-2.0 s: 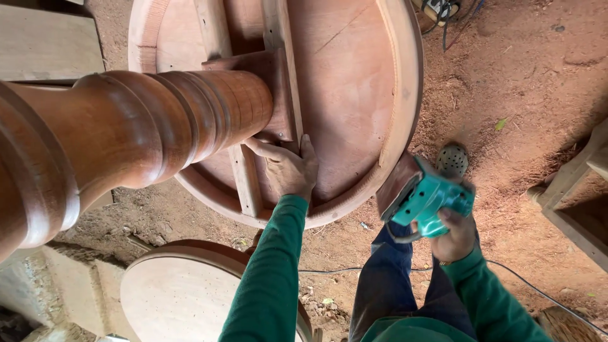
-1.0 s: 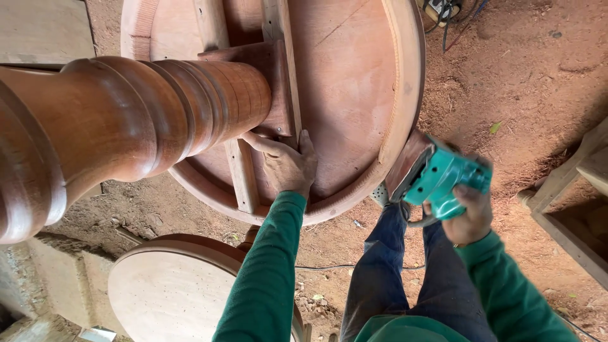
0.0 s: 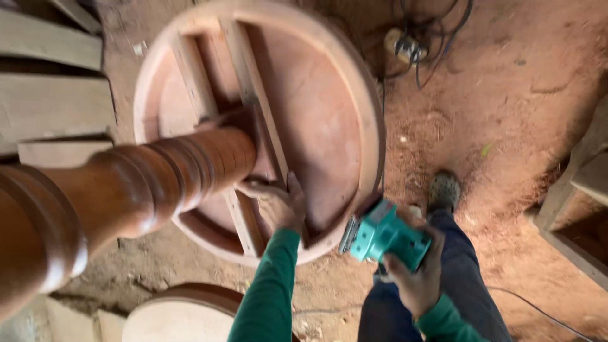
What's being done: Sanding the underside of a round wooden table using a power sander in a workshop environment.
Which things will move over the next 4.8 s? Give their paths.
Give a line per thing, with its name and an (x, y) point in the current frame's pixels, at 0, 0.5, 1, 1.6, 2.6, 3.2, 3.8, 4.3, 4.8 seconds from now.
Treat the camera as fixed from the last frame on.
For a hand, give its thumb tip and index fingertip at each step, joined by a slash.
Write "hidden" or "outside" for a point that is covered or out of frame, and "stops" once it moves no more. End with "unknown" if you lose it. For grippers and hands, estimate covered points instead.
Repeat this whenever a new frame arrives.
teal power sander: (385, 237) (406, 143) (400, 228) (413, 181) (386, 39) (422, 165) (406, 200) (411, 166) (410, 175)
left hand: (286, 175)/(235, 179) (290, 172)/(238, 173) (286, 176)/(234, 179) (285, 179)/(232, 180) (290, 172)/(240, 174) (290, 170)/(238, 175) (290, 168)/(235, 174) (277, 163)/(223, 170) (284, 162)/(236, 175)
right hand: (388, 259)/(417, 228) (408, 160)/(440, 123) (399, 242)/(428, 223) (408, 187)/(446, 173) (393, 39)/outside (418, 173)/(456, 157) (394, 203)/(434, 193) (404, 173)/(436, 157) (413, 183)/(441, 166)

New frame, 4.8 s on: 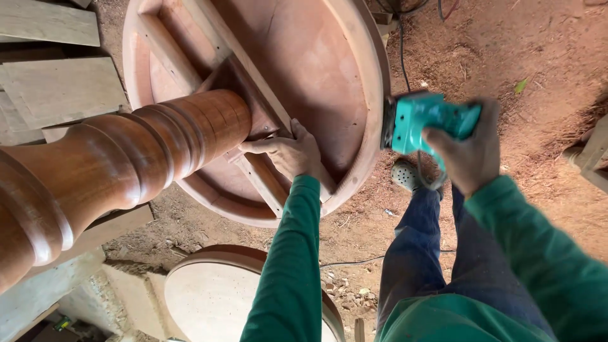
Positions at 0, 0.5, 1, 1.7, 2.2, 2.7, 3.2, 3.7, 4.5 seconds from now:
teal power sander: (427, 123) (407, 165) (419, 89) (411, 160) (389, 194) (409, 110) (381, 198) (409, 128) (399, 167)
round wooden table with turned pedestal: (239, 116) (231, 120) (237, 121) (235, 121) (231, 125) (228, 127) (228, 132) (227, 129) (232, 122)
left hand: (289, 124)/(241, 144) (274, 111)/(230, 137) (280, 111)/(245, 133) (283, 119)/(260, 140) (272, 112)/(257, 132) (273, 99)/(254, 127) (266, 96)/(250, 129) (269, 94)/(274, 92) (282, 101)/(260, 115)
right hand: (431, 132)/(464, 109) (399, 175)/(431, 154) (429, 93)/(469, 71) (398, 181)/(435, 168) (374, 197)/(414, 188) (423, 105)/(468, 98) (384, 181)/(424, 173) (397, 133)/(440, 109) (399, 177)/(416, 150)

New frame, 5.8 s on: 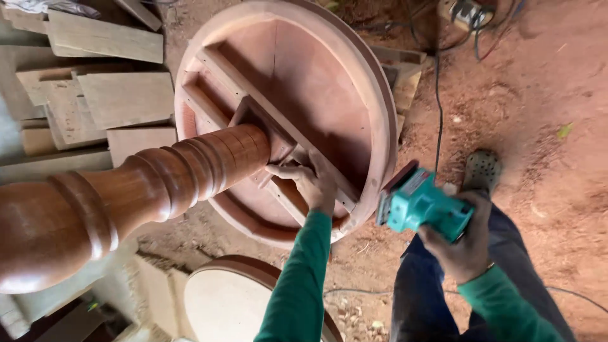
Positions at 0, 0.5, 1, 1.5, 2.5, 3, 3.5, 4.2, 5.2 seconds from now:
teal power sander: (421, 204) (411, 110) (387, 208) (384, 87) (374, 164) (357, 179) (345, 179) (371, 135) (340, 133)
left hand: (313, 152)/(264, 164) (340, 198)/(339, 191) (341, 207)/(343, 206) (348, 212)/(347, 213) (343, 218)/(342, 219) (336, 219)/(330, 206) (383, 220)/(322, 175) (403, 152)/(364, 118) (351, 153)/(317, 119)
right hand: (424, 230)/(456, 200) (416, 134)/(443, 76) (387, 237)/(390, 205) (393, 97)/(396, 45) (375, 182)/(376, 143) (364, 204)/(345, 165) (363, 210)/(334, 170) (399, 153)/(376, 117) (404, 80)/(371, 23)

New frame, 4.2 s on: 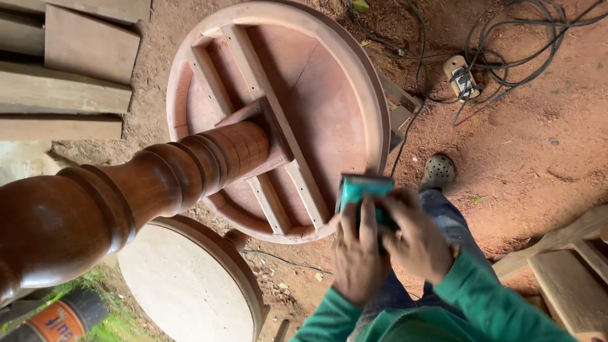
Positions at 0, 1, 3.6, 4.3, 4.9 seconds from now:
teal power sander: (366, 207) (343, 193) (338, 91) (349, 115) (338, 209)
left hand: (381, 227)/(367, 196) (344, 211)/(329, 173) (348, 107)/(308, 85) (354, 131)/(319, 103) (331, 223)/(323, 184)
right hand: (380, 231)/(375, 197) (403, 161)/(400, 106) (387, 163)/(394, 117) (397, 159)/(400, 128) (393, 162)/(392, 109)

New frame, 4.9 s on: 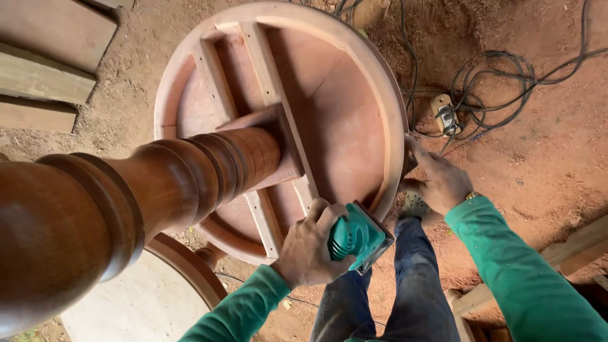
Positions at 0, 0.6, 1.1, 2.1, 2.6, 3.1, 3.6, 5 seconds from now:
teal power sander: (358, 237) (368, 223) (338, 272) (308, 268) (320, 261) (283, 288) (337, 268) (299, 306)
round wooden table with turned pedestal: (271, 152) (264, 157) (256, 164) (251, 172) (253, 168) (252, 162) (256, 167) (251, 204)
left hand: (349, 253)/(344, 209) (366, 243)/(368, 209) (353, 311)/(344, 269) (324, 275)/(294, 263) (343, 267)/(302, 261) (299, 289)/(265, 297) (361, 278)/(323, 263) (311, 298)/(281, 310)
right hand: (403, 190)/(410, 137) (406, 191)/(404, 137) (401, 188)/(406, 138) (363, 151)/(358, 125) (360, 152)/(353, 127) (363, 154)/(354, 124) (361, 158)/(349, 128) (321, 204)/(290, 211)

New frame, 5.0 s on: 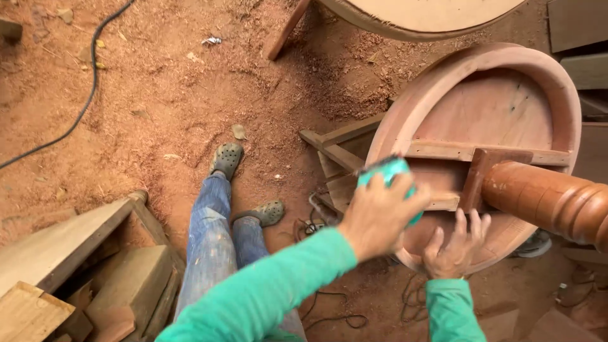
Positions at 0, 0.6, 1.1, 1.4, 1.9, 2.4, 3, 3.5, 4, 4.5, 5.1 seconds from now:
teal power sander: (389, 188) (400, 143) (384, 197) (382, 194) (367, 200) (371, 183) (359, 220) (377, 176) (375, 187) (383, 159) (376, 202)
round wooden table with turned pedestal: (496, 183) (490, 186) (485, 181) (486, 183) (483, 182) (481, 183) (478, 185) (484, 182) (480, 180) (480, 179) (492, 180)
left hand: (393, 206)/(419, 185) (403, 162)/(393, 122) (393, 221)/(374, 191) (384, 209)/(360, 177) (365, 218)/(346, 185) (366, 196)/(349, 164) (357, 235)/(339, 203) (375, 183)/(356, 150) (379, 212)/(362, 178) (388, 177)/(377, 148) (390, 230)/(401, 205)
right hand: (440, 227)/(461, 209) (414, 160)/(442, 135) (416, 159)/(439, 136) (419, 160)/(439, 136) (418, 159)/(440, 135) (418, 158)/(439, 136) (418, 159)/(441, 136) (418, 156)/(439, 137) (417, 158)/(438, 136) (418, 158)/(437, 137) (423, 165)/(436, 141)

